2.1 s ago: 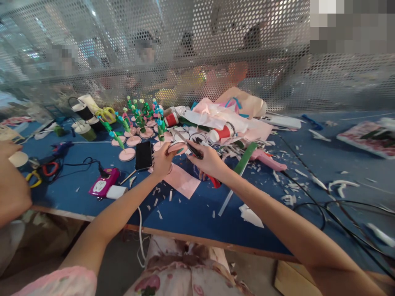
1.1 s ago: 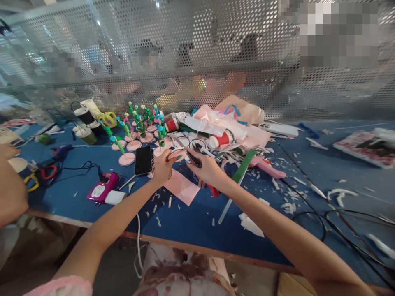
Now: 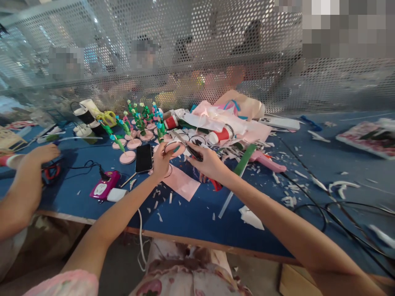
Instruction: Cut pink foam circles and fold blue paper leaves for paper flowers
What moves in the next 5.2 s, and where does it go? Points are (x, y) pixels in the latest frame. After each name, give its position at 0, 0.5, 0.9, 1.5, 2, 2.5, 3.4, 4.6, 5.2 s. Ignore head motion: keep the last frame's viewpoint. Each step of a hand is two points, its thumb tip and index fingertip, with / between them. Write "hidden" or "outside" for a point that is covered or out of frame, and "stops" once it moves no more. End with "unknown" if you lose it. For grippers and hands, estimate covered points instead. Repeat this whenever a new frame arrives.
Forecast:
left hand: (174, 149)/(173, 146) (177, 151)/(176, 151) (181, 153)/(177, 154) (177, 150)/(171, 148) (179, 155)/(177, 154) (178, 150)/(173, 148) (176, 151)/(169, 152) (174, 149)/(170, 148) (176, 150)/(173, 153)

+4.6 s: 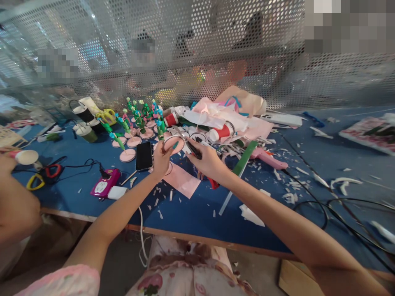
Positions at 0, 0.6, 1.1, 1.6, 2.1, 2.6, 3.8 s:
pink foam disc with dark rim: (174, 145) (176, 147) (179, 150) (183, 149) (181, 148) (184, 155) (185, 157)
black-handled knife: (192, 147) (190, 148) (194, 145) (206, 143) (201, 152) stops
left hand: (174, 147)/(170, 145) (176, 148)/(173, 151) (180, 150)/(176, 144) (187, 160)/(177, 139) (184, 156)/(177, 143) (184, 160)/(180, 149) (157, 159)/(153, 149)
right hand: (189, 156)/(186, 137) (190, 157)/(187, 139) (193, 152)/(190, 135) (211, 149)/(209, 131) (214, 145)/(215, 134) (195, 173)/(190, 172) (195, 162)/(196, 159)

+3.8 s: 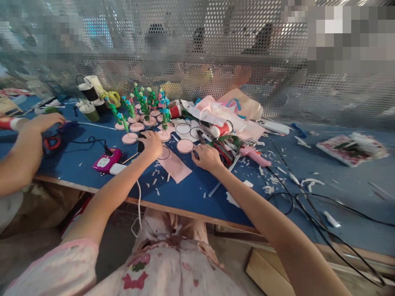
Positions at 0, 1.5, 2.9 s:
purple-handled scissors: (205, 152) (205, 152) (217, 121)
left hand: (158, 145)/(155, 135) (167, 142)/(168, 138) (187, 115)/(194, 108)
right hand: (193, 152)/(194, 150) (216, 143)/(217, 143) (211, 121)/(212, 124)

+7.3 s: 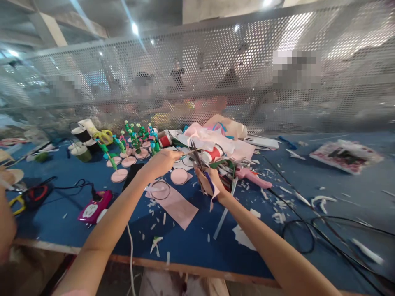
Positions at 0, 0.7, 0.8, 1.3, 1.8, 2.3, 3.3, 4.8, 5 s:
left hand: (177, 158)/(186, 157) (177, 160)/(186, 161) (177, 160)/(186, 160) (178, 156)/(183, 152) (193, 161)/(185, 154) (224, 200)/(206, 169) (220, 200)/(208, 175) (180, 156)/(187, 153) (180, 156)/(187, 154)

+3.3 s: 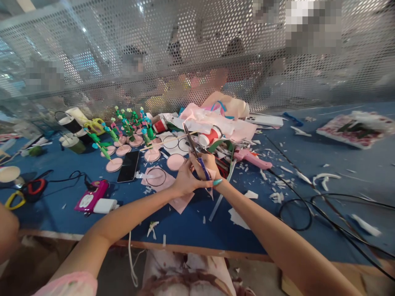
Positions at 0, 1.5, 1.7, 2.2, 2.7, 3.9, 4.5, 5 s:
left hand: (215, 183)/(203, 159) (172, 141)/(180, 137) (172, 141)/(180, 138) (175, 141)/(179, 142) (174, 141)/(177, 142) (216, 176)/(186, 142) (214, 185)/(198, 153) (212, 174)/(195, 149)
right hand: (187, 154)/(195, 166) (190, 149)/(194, 163) (188, 150)/(193, 163) (188, 150)/(194, 163) (189, 149)/(196, 166) (186, 152)/(193, 162) (187, 153)/(193, 165) (194, 150)/(197, 162)

